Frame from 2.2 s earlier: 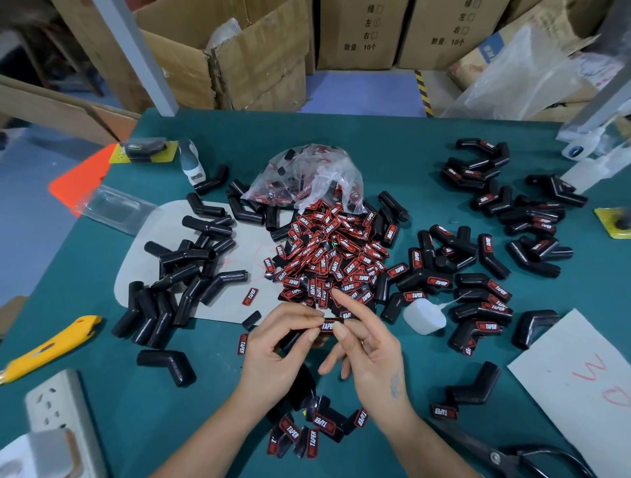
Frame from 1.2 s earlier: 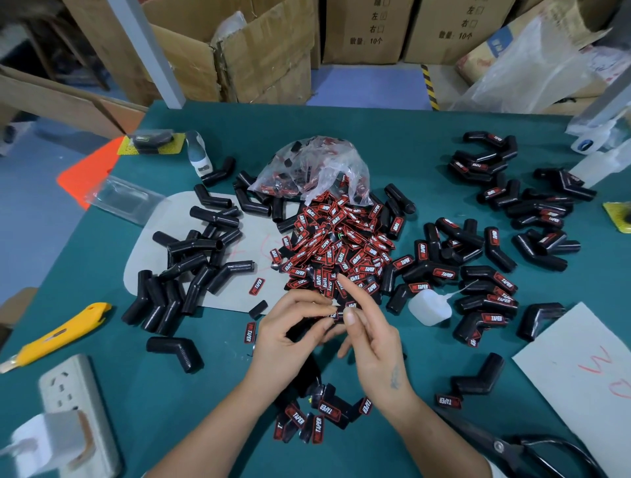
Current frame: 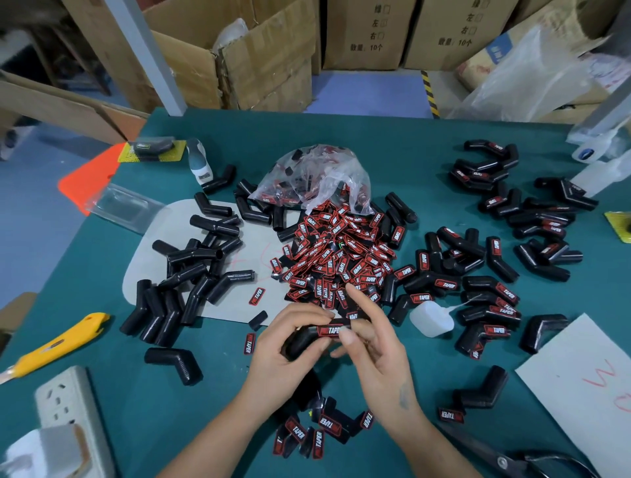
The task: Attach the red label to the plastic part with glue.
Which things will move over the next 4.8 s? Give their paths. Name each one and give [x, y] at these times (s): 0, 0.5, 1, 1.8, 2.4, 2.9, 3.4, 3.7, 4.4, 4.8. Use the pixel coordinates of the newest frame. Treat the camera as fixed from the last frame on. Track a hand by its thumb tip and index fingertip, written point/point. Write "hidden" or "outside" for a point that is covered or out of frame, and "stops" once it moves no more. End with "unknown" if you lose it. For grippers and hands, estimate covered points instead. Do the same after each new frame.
right hand: [343, 328]/[348, 288] [336, 333]/[351, 291] [331, 337]/[348, 294] [333, 339]/[348, 294] [339, 334]/[344, 297] [342, 332]/[340, 302] [339, 337]/[332, 322] [338, 334]/[337, 318] [346, 328]/[342, 323] [350, 326]/[345, 321]

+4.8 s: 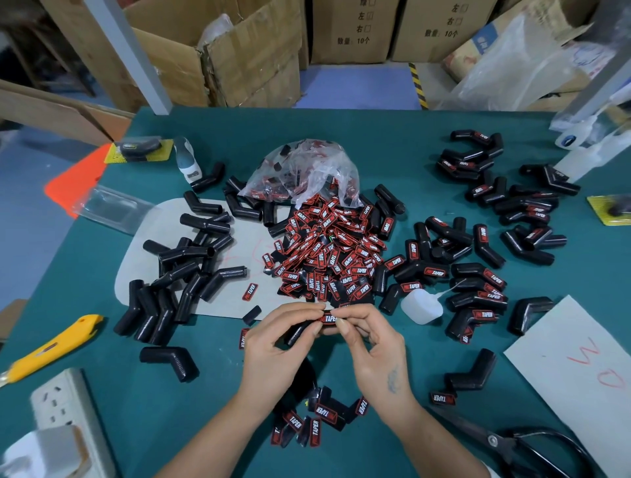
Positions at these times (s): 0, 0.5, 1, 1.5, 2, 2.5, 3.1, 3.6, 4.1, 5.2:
right hand: [341, 316]/[336, 311] [337, 323]/[331, 302] [336, 328]/[331, 297] [335, 327]/[332, 291] [335, 329]/[332, 291] [334, 328]/[334, 288] [334, 331]/[335, 288] [333, 328]/[335, 287] [334, 326]/[337, 288] [323, 330]/[338, 286]

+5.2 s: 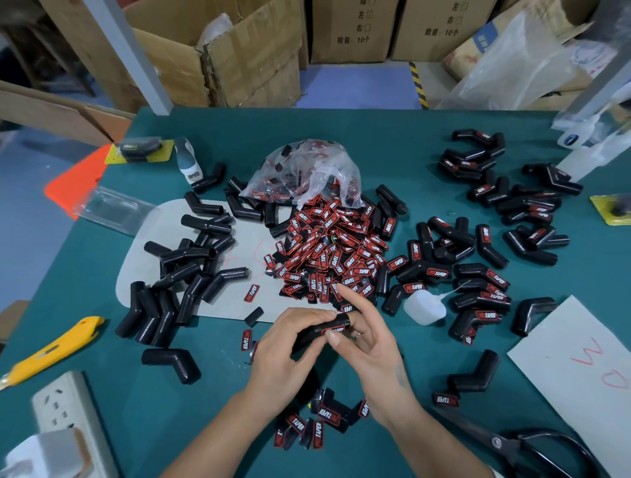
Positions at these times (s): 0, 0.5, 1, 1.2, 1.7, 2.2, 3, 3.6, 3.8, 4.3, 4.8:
black plastic elbow with red label: [318, 330] [317, 328] [317, 327] [317, 327] [309, 318] [309, 323] [308, 330] [307, 333] [308, 327] [313, 319] [313, 318]
left hand: [325, 327]/[325, 309] [324, 328]/[323, 312] [324, 331]/[328, 313] [327, 332]/[328, 313] [319, 325]/[321, 309] [321, 324]/[321, 318] [320, 328]/[325, 318] [323, 330]/[329, 320] [325, 326]/[329, 314] [318, 320]/[315, 299] [317, 328]/[308, 298]
right hand: [326, 331]/[340, 287] [339, 321]/[342, 287] [332, 329]/[342, 288] [330, 328]/[342, 288] [348, 318]/[340, 288] [342, 318]/[340, 306] [335, 322]/[335, 318] [341, 319]/[338, 319] [338, 319]/[337, 313] [334, 323]/[336, 303] [335, 322]/[337, 300]

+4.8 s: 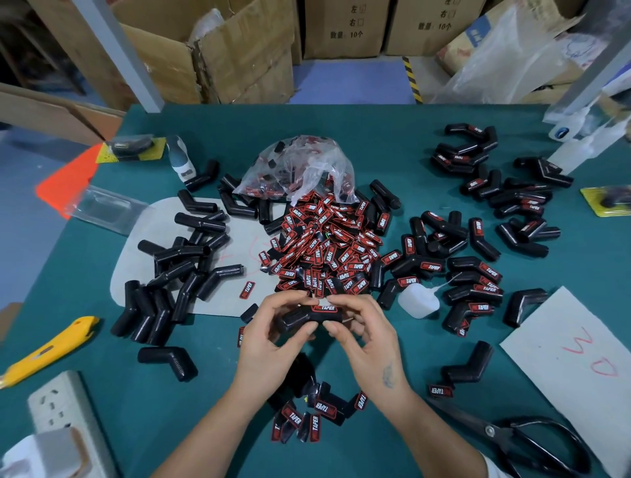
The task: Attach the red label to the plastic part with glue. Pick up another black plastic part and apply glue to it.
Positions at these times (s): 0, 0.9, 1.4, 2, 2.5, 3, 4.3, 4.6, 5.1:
black plastic elbow with red label: [308, 313] [328, 336] [338, 346] [319, 340] [322, 328] [315, 322] stops
white glue bottle with thin nozzle: [419, 300] [419, 300] [413, 284] [416, 298] [429, 304] [414, 319] [410, 323] stops
left hand: [312, 323]/[302, 294] [334, 323]/[333, 295] [323, 317]/[328, 320] [309, 307]/[310, 323] [302, 308]/[311, 310] stops
right hand: [329, 317]/[331, 295] [417, 317]/[445, 298] [410, 290]/[415, 274] [411, 302]/[412, 286] [422, 315]/[427, 295] [403, 325]/[411, 301] [396, 329]/[404, 306] stops

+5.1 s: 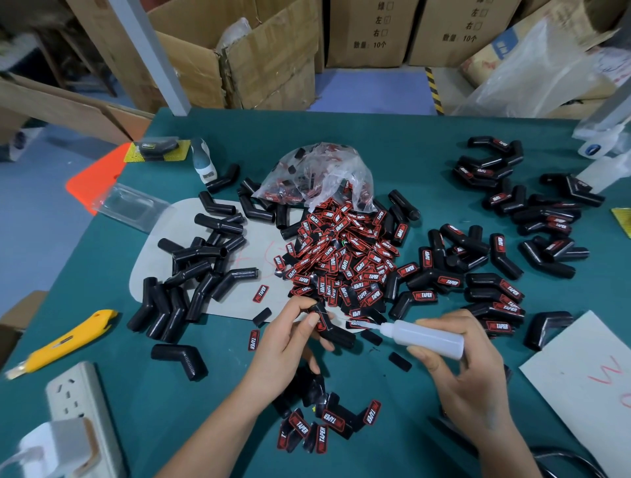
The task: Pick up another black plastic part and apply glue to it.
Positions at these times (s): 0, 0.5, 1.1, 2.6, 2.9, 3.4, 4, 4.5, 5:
black plastic elbow with red label: [328, 330] [328, 329] [327, 329] [328, 330] [328, 330] [329, 329] [332, 335] [332, 343] [339, 343]
white glue bottle with thin nozzle: [425, 339] [424, 339] [424, 340] [424, 339] [424, 339] [443, 329] [426, 313] [431, 318] [434, 323]
left hand: [314, 313]/[320, 315] [314, 315]/[318, 315] [315, 314]/[319, 315] [316, 317]/[321, 317] [314, 315]/[321, 316] [314, 313]/[321, 313] [316, 315]/[321, 322] [317, 319]/[321, 327] [323, 317]/[326, 328]
right hand: [413, 344]/[421, 320] [410, 348]/[422, 323] [411, 347]/[419, 322] [412, 346]/[421, 322] [409, 346]/[420, 321] [422, 338]/[442, 318] [416, 322]/[428, 300] [421, 328]/[437, 310] [422, 335]/[437, 300]

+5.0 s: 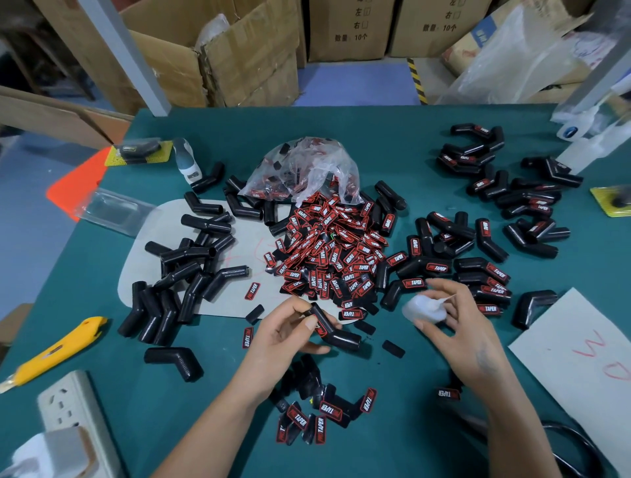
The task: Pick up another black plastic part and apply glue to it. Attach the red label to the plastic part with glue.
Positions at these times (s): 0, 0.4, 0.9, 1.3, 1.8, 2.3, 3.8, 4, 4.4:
left hand: [314, 310]/[318, 321] [315, 312]/[322, 317] [313, 323]/[316, 327] [317, 322]/[315, 324] [318, 320]/[316, 326] [315, 323]/[315, 325] [314, 316]/[319, 322] [304, 307]/[318, 324] [313, 320]/[311, 326]
right hand: [413, 321]/[426, 287] [422, 344]/[418, 342] [325, 339]/[325, 321] [328, 337]/[327, 319] [334, 331]/[328, 318] [333, 332]/[327, 319] [331, 335]/[339, 306] [333, 335]/[344, 303] [328, 338]/[338, 307]

